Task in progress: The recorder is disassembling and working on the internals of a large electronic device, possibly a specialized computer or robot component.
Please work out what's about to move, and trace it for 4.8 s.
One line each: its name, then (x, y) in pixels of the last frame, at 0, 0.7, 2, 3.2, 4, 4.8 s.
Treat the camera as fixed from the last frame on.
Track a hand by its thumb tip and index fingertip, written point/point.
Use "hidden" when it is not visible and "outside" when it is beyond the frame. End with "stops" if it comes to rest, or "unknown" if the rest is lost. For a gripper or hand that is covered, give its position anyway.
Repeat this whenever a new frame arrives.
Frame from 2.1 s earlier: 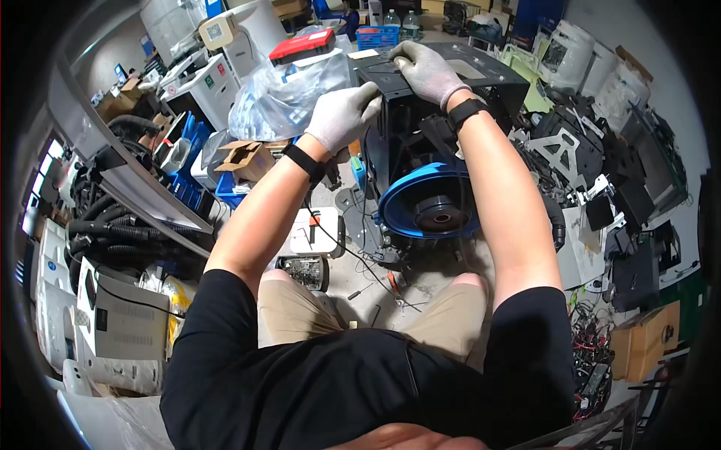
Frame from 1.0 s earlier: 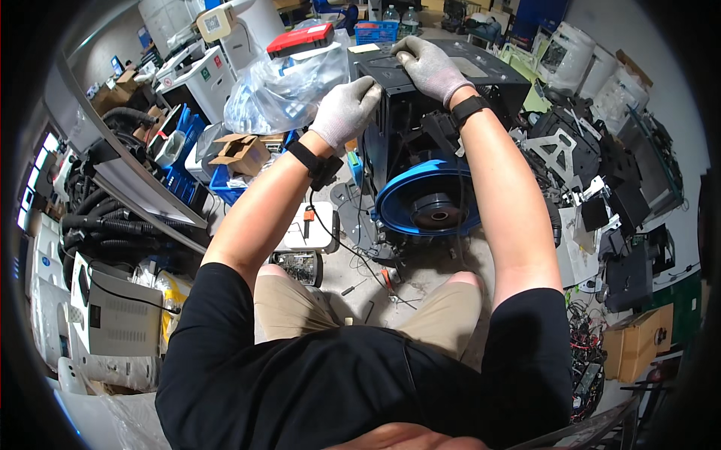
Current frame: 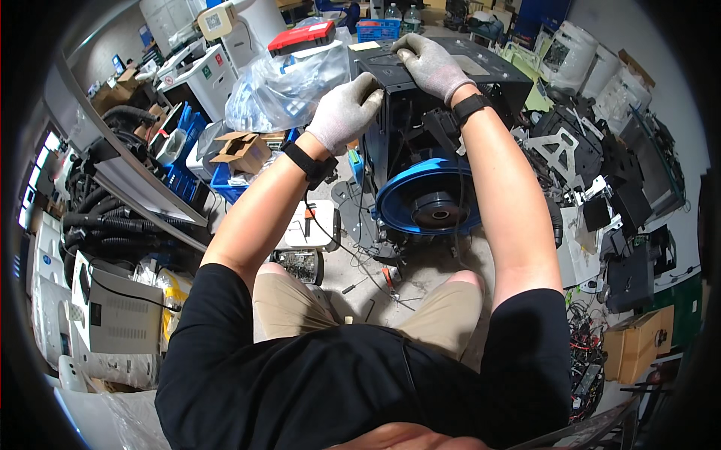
left hand: (377, 88)/(373, 88) (377, 89)/(373, 88) (385, 96)/(380, 88) (388, 99)/(383, 97) (387, 92)/(381, 91) (384, 88)/(380, 90)
right hand: (401, 51)/(397, 48) (401, 52)/(396, 50) (404, 50)/(398, 48) (406, 51)/(402, 49) (412, 44)/(406, 45) (414, 45)/(407, 45)

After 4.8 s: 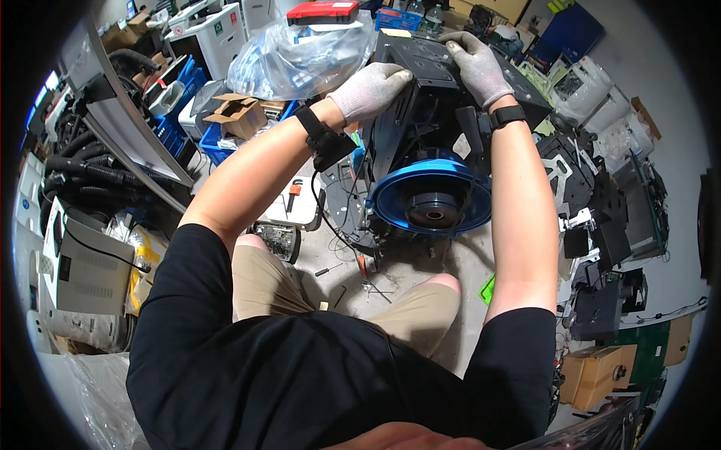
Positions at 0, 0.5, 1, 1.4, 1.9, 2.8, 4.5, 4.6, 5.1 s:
left hand: (411, 79)/(404, 80) (409, 86)/(399, 83) (408, 79)/(399, 76) (410, 83)/(403, 79) (410, 78)/(403, 75) (411, 75)/(407, 84) (310, 164)/(315, 175) (304, 172)/(309, 182) (297, 135)/(289, 135)

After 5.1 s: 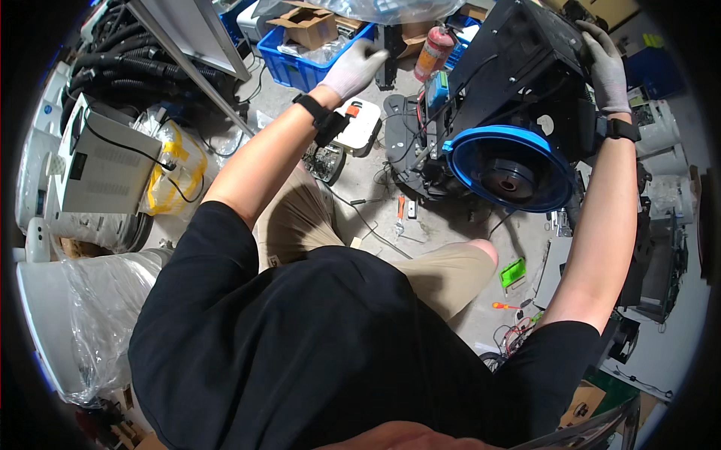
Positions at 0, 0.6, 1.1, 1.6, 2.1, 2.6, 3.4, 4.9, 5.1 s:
black hex key: hidden (508, 59) (493, 84) (492, 85) (482, 83) (498, 77) (493, 75) (504, 80) (503, 77)
left hand: (388, 53)/(376, 52) (511, 72)/(507, 78) (492, 97)/(488, 101) (490, 95)/(487, 99) (483, 92)/(478, 85) (498, 84)/(492, 77) (497, 73)/(494, 72) (507, 72)/(506, 87) (504, 80)/(499, 86)
right hand: (584, 32)/(575, 20) (564, 39)/(563, 21) (562, 43)/(566, 33) stops

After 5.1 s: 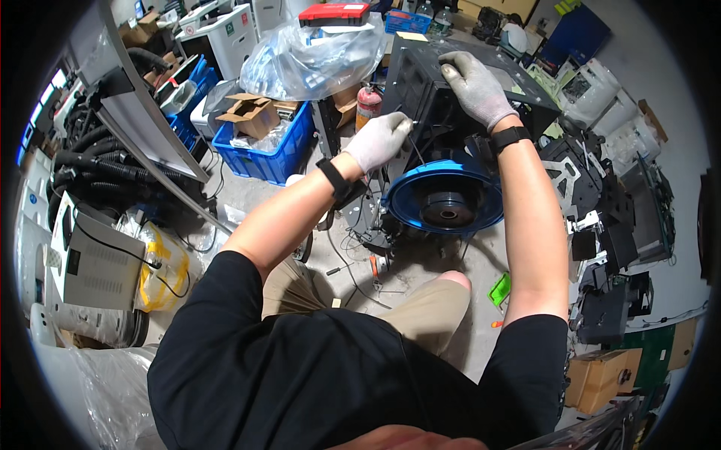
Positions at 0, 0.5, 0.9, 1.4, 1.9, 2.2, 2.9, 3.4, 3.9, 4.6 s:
black hex key: (410, 121) (403, 117) (406, 122) (410, 124) (407, 120) (392, 112) (408, 123) stops
left hand: (411, 125)/(410, 131) (409, 120)/(402, 129) (405, 123)/(396, 119) (405, 121)/(407, 127) (406, 120)/(402, 120) (385, 106)/(392, 119) (410, 123)/(406, 116) (409, 120)/(404, 122) stops

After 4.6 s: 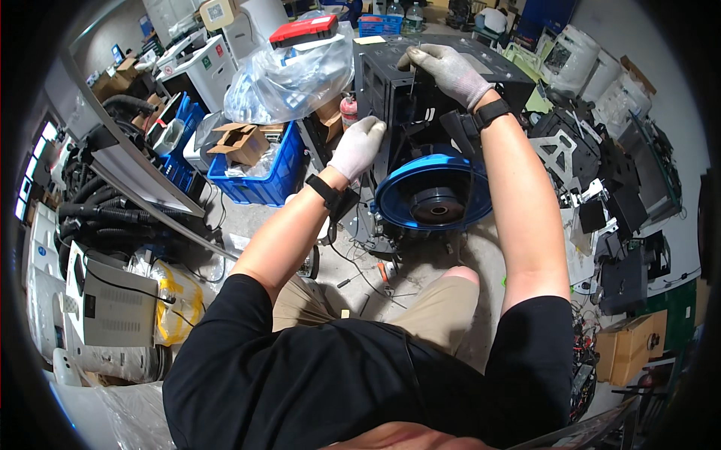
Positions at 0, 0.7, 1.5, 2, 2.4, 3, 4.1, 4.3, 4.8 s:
left hand: (381, 123)/(379, 131) (382, 122)/(379, 128) (380, 122)/(376, 128) (379, 125)/(376, 130) (380, 125)/(375, 128) (381, 125)/(376, 130) (365, 124)/(372, 138) (329, 154)/(325, 158) (293, 159)/(283, 164)
right hand: (408, 51)/(403, 65) (408, 53)/(404, 65) (406, 53)/(402, 66) (402, 54)/(398, 65) (403, 53)/(399, 67) (405, 54)/(400, 67) (408, 55)/(404, 66) (414, 56)/(407, 63) (423, 49)/(413, 58)

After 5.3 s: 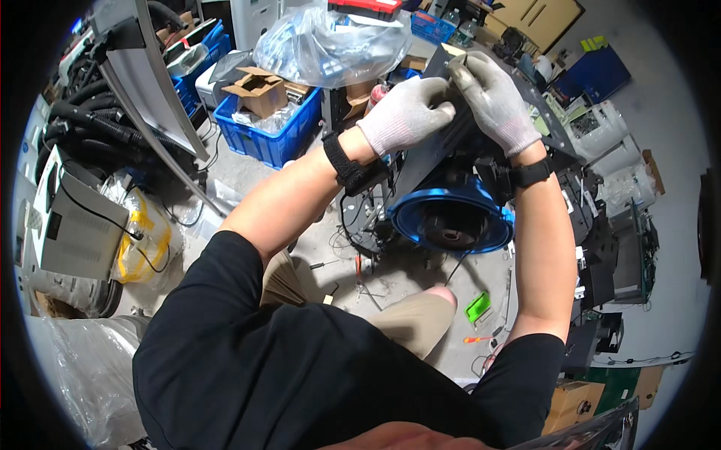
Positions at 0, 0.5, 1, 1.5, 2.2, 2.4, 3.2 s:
black hex key: hidden (399, 75) (413, 82) (420, 92) (422, 95) (421, 94) (418, 101)
left hand: (451, 106)/(441, 100) (413, 93)/(407, 90) (418, 94)/(412, 89) (416, 100)/(417, 93) (419, 101)/(420, 96) (423, 94)/(413, 99) (421, 104)/(414, 110)
right hand: (460, 72)/(460, 70) (491, 78)/(491, 77) (488, 78)/(488, 77) (486, 79)/(485, 79) (481, 78)/(480, 76) stops

